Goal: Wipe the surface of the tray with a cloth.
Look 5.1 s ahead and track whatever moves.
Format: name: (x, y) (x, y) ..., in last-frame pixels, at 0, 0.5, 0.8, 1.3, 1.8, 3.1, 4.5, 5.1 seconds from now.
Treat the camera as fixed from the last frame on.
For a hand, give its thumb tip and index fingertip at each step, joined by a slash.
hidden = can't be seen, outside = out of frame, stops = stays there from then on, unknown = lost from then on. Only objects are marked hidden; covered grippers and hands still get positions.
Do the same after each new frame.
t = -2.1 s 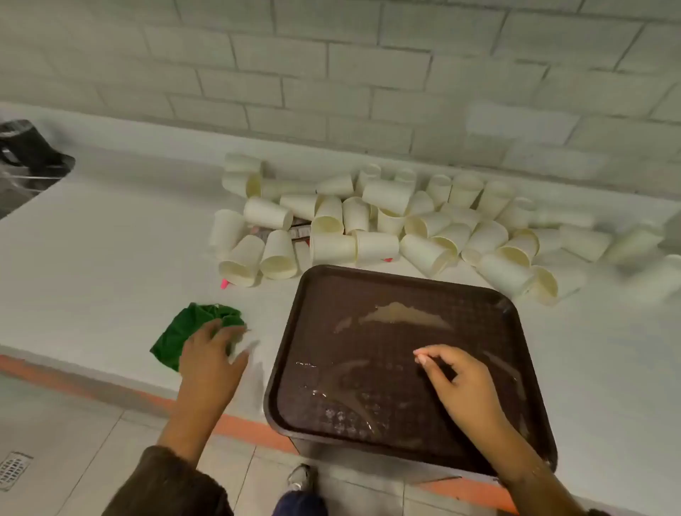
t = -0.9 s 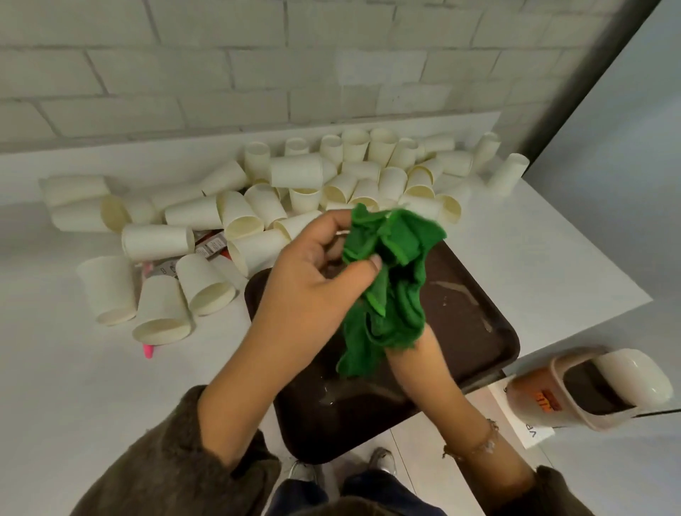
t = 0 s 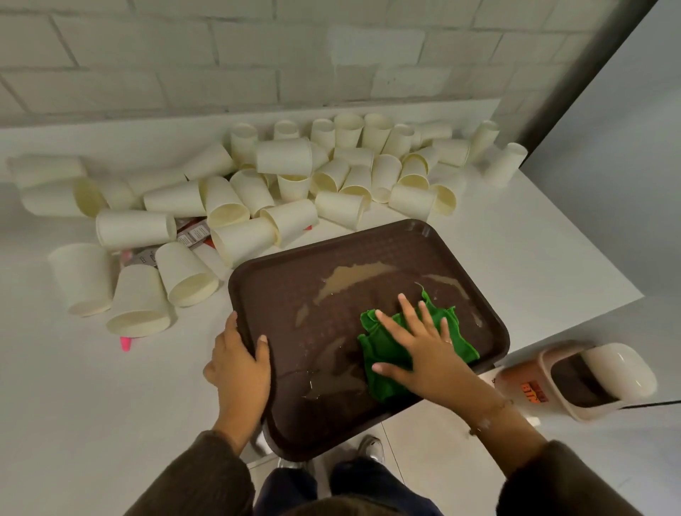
green cloth: (413, 346) (366, 353) (325, 358) (294, 349) (395, 324) (471, 324) (456, 300) (403, 251)
left hand: (259, 335)/(235, 313) (250, 339)/(232, 316) (247, 339)/(232, 315) (246, 340)/(232, 315) (247, 338)/(231, 314) (255, 333)/(232, 312) stops
right hand: (373, 363)/(376, 304) (350, 390)/(357, 336) (316, 383)/(321, 326) (284, 399)/(259, 361) (376, 336)/(385, 301) (458, 322)/(481, 300) (439, 305)/(459, 275) (399, 245)/(395, 227)

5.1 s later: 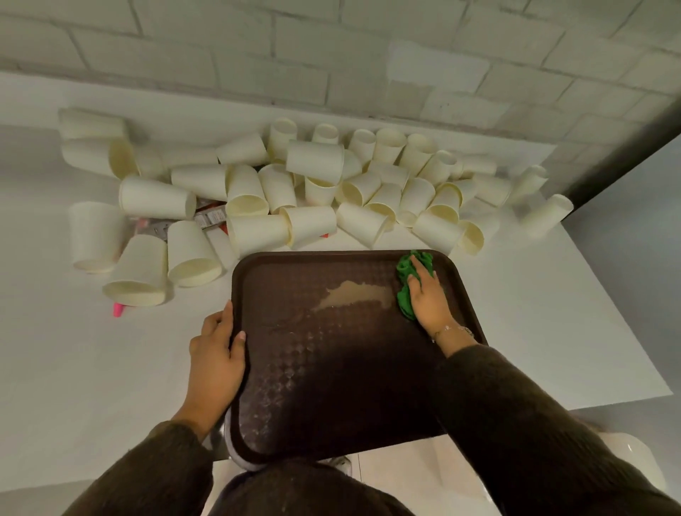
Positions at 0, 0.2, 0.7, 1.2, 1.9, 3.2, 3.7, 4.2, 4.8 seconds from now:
green cloth: (413, 282) (391, 282) (382, 309) (379, 287) (372, 300) (362, 299) (296, 298) (302, 334) (437, 346)
right hand: (410, 275)/(411, 255) (391, 277)/(386, 258) (368, 328)/(371, 294) (386, 282)/(394, 267) (373, 305)/(370, 280) (356, 305)/(348, 284) (289, 294)/(298, 263) (297, 348)/(288, 321) (430, 352)/(441, 329)

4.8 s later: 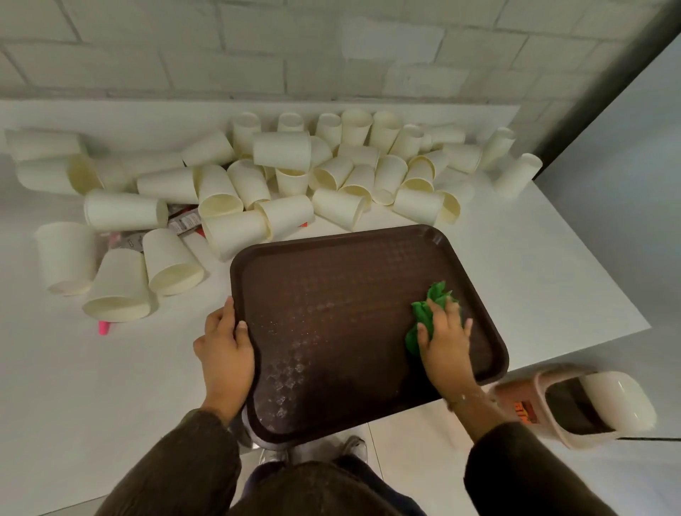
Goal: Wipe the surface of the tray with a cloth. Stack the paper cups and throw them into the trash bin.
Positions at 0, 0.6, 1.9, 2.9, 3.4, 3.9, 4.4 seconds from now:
green cloth: (429, 317) (273, 376) (137, 385) stops
brown plastic tray: (364, 328) (364, 328) (364, 328) (453, 346) (522, 321) (524, 286) (530, 286)
left hand: (237, 322)/(229, 295) (231, 324)/(227, 296) (210, 332)/(225, 304) (350, 346)/(345, 329) (438, 319)/(427, 309) (452, 288)/(443, 279) (454, 280)/(438, 277)
right hand: (422, 323)/(430, 299) (271, 382)/(257, 361) (367, 310)/(367, 292) (576, 355)/(563, 328) (606, 354)/(618, 339) (610, 316)/(607, 307) (601, 303)/(604, 294)

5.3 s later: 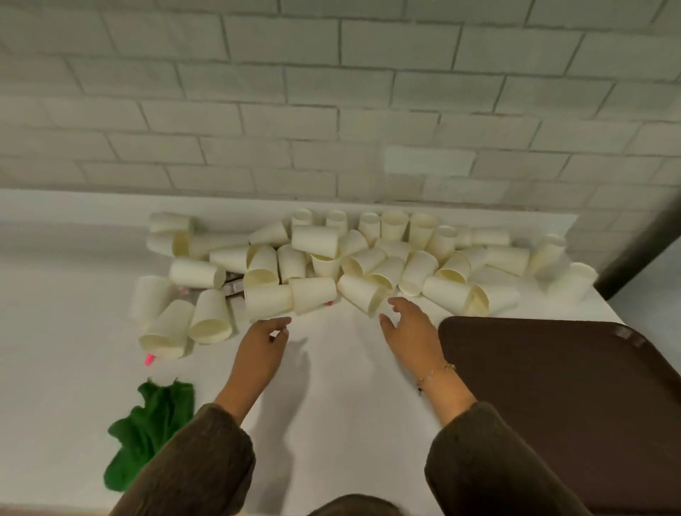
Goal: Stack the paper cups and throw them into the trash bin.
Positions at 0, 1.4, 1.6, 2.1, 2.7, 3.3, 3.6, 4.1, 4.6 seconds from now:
white paper cup: (362, 293) (352, 324) (353, 325) (356, 317) (401, 306) outside outside outside hidden
white paper cup: (313, 294) (348, 293) (351, 311) (359, 307) (410, 300) outside outside outside hidden
white paper cup: (268, 301) (268, 301) (268, 301) (266, 302) (306, 279) (616, 419) outside outside outside
left hand: (285, 327)/(290, 318) (331, 290)/(336, 289) (340, 314)/(344, 312) (258, 299)/(245, 282) (290, 286)/(293, 274) (615, 453)/(633, 446) outside outside outside
right hand: (380, 315)/(389, 299) (329, 326)/(371, 286) (326, 327)/(368, 285) (333, 316)/(365, 288) (374, 306)/(400, 293) outside outside outside outside

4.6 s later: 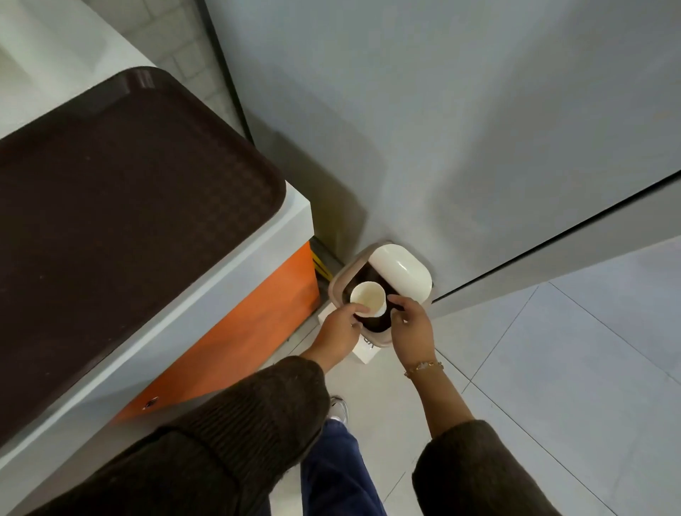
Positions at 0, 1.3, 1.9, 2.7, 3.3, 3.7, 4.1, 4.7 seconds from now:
left hand: (358, 326)/(368, 311) outside outside unknown
right hand: (397, 312)/(389, 298) outside outside outside outside outside outside outside

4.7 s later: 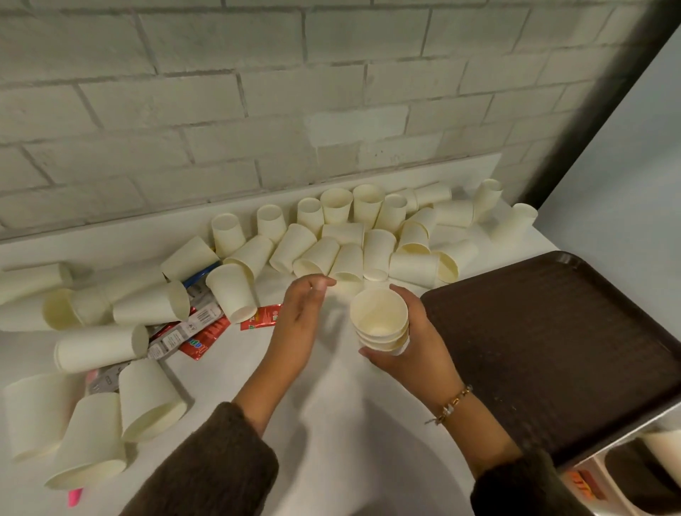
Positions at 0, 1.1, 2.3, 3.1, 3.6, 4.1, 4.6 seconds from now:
white paper cup: (383, 337) (601, 399) hidden hidden hidden hidden hidden
white paper cup: (381, 327) (648, 401) hidden hidden hidden hidden hidden
white paper cup: (379, 314) (598, 374) hidden hidden hidden hidden hidden
white paper cup: (316, 259) (450, 286) (646, 511) (674, 498) hidden hidden hidden
white paper cup: (347, 268) (490, 319) (636, 471) (661, 467) hidden hidden hidden
left hand: (328, 281)/(338, 283) (482, 333)/(495, 305) outside/(648, 489) outside outside (529, 343)/(543, 334) (384, 294)/(396, 286)
right hand: (355, 356)/(383, 290) (573, 400)/(605, 371) outside outside outside (588, 354)/(576, 343) (441, 278)/(440, 278)

